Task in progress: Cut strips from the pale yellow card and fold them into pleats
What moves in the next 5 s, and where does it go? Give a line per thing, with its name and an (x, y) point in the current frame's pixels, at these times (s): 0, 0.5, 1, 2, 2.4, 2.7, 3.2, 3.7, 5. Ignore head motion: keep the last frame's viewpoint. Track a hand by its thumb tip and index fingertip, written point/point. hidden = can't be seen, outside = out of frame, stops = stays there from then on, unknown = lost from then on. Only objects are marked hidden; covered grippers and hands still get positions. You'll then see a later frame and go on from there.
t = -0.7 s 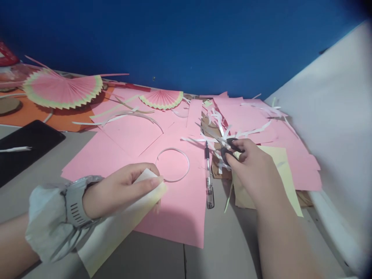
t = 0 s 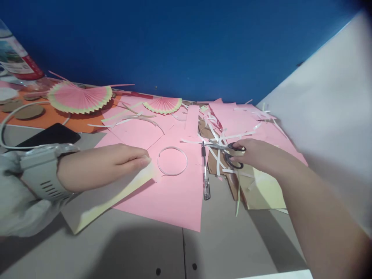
pale yellow card strip with glossy tape: (133, 185) (134, 176) (138, 171) (150, 175) (163, 160) (164, 159) (163, 161) (164, 162) (178, 162)
curled white tape strip: (172, 161) (172, 161) (197, 141) (178, 146) (170, 155) (168, 158) (159, 166) (163, 163) (197, 165)
right hand: (232, 159)/(233, 154) (198, 153)/(194, 150) (203, 148)/(203, 153) (180, 153)/(178, 159) (171, 169)/(169, 172) (171, 174)/(167, 175) (161, 181)/(159, 183) (179, 164)/(178, 170) (218, 164)/(221, 176)

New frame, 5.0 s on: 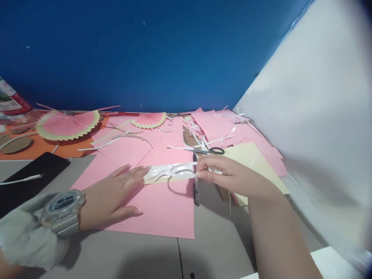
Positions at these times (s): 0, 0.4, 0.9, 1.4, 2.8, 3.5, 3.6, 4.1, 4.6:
pale yellow card strip with glossy tape: (167, 173) (151, 177) (145, 175) (144, 175) (155, 174) (155, 172) (154, 172) (151, 175) (151, 174)
curled white tape strip: (183, 174) (168, 165) (170, 166) (170, 165) (159, 163) (165, 162) (161, 162) (157, 160) (166, 158)
left hand: (142, 209)/(151, 173) (122, 216)/(129, 187) (120, 214)/(128, 188) (89, 192)/(111, 177) (126, 250)/(133, 197) (126, 253)/(135, 200) (125, 252)/(134, 199) (127, 247)/(133, 195) (127, 242)/(133, 195)
right hand: (198, 170)/(203, 181) (177, 176)/(178, 175) (122, 201)/(125, 201) (125, 199)/(130, 201) (134, 188)/(134, 194) (138, 187)/(136, 193) (139, 180)/(138, 186) (163, 149)/(164, 158) (178, 140)/(179, 149)

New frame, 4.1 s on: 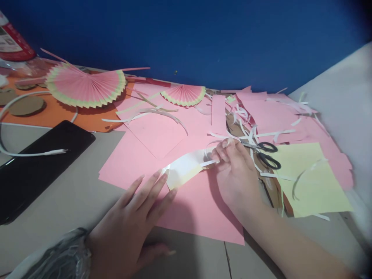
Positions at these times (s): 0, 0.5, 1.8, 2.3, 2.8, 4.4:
pale yellow card strip with glossy tape: (191, 166) (191, 165) (206, 169) stops
curled white tape strip: (214, 153) (219, 151) hidden hidden (236, 223) hidden
left hand: (171, 245)/(175, 190) (171, 241)/(174, 189) (279, 251)/(262, 184) (239, 210)/(254, 213) (225, 206)/(229, 211) unknown
right hand: (228, 139)/(228, 152) (248, 128)/(245, 142) unknown

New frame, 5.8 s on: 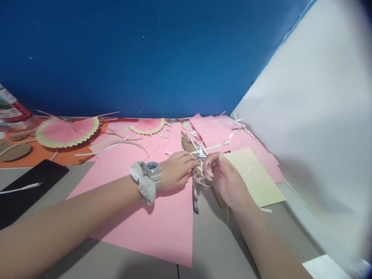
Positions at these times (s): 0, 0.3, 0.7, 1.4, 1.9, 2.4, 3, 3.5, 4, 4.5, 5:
pale yellow card strip with glossy tape: hidden hidden (171, 169) (152, 176) (152, 181) (152, 181) (147, 181) (146, 177) (146, 174) (145, 171) (142, 172)
curled white tape strip: (202, 172) (203, 172) (177, 179) (158, 187) (154, 189) (156, 187) (150, 176) (164, 166) (158, 171) stops
black and clear pen: (195, 194) (191, 194) (175, 183) (171, 189) (171, 189) (171, 189) (172, 171) (189, 176) (203, 180) stops
left hand: (198, 177)/(203, 167) (198, 181)/(200, 174) (172, 180)/(179, 188) (166, 186)/(165, 173) (150, 195)/(147, 191) (157, 187)/(153, 191) (134, 238)/(139, 197) (128, 231)/(135, 192) (123, 230)/(133, 193) (122, 231)/(129, 192) (122, 230)/(124, 196)
right hand: (219, 154)/(209, 166) (230, 151)/(214, 159) (213, 192)/(181, 193) (183, 167)/(159, 177) (196, 159)/(174, 169) (174, 183)/(157, 185) (150, 205)/(148, 200) (165, 176)/(163, 179) (135, 184)/(134, 190) (134, 183)/(132, 189) (132, 184)/(130, 190)

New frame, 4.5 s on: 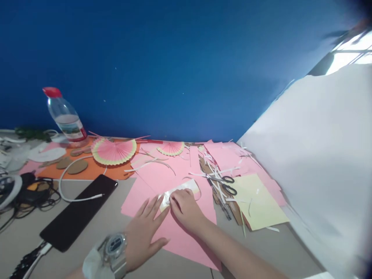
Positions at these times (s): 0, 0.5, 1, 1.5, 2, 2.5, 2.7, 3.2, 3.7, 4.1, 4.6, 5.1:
curled white tape strip: (192, 188) (192, 189) (190, 189) (186, 186) (188, 189) (188, 191) (188, 190) (187, 191) (187, 190) (186, 189) (187, 189) (184, 187)
left hand: (167, 238)/(170, 205) (165, 238)/(168, 209) (165, 242)/(169, 209) (167, 237)/(170, 207) (167, 239)/(168, 211) (164, 242)/(167, 213) (162, 245)/(166, 214) (160, 242)/(162, 212) (162, 242)/(161, 211) (164, 240)/(163, 210) (167, 251)/(163, 212) (166, 253)/(163, 214)
right hand: (172, 198)/(170, 203) (171, 199)/(169, 204) (173, 200)/(167, 201) (169, 201)/(168, 206) (168, 204)/(166, 208) (167, 206)/(167, 211) (168, 206)/(167, 210) (168, 204)/(166, 209) (167, 203)/(165, 209) (167, 200)/(168, 212) (167, 201)/(168, 212) (164, 200)/(166, 211)

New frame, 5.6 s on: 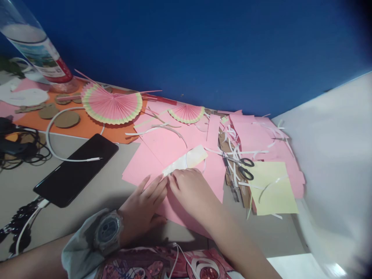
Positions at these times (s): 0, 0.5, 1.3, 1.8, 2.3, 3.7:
curled white tape strip: (196, 163) (196, 162) (198, 163) (197, 160) (203, 158) (204, 155)
left hand: (170, 219)/(168, 187) (170, 209)/(169, 187) (172, 206)/(169, 187) (174, 204)/(171, 187) (172, 199)/(172, 187) (171, 193)/(171, 186)
right hand: (173, 176)/(173, 185) (174, 180)/(173, 177) (205, 167)/(195, 162) (211, 164)/(209, 167) (222, 161)/(219, 165) (212, 157)/(208, 152)

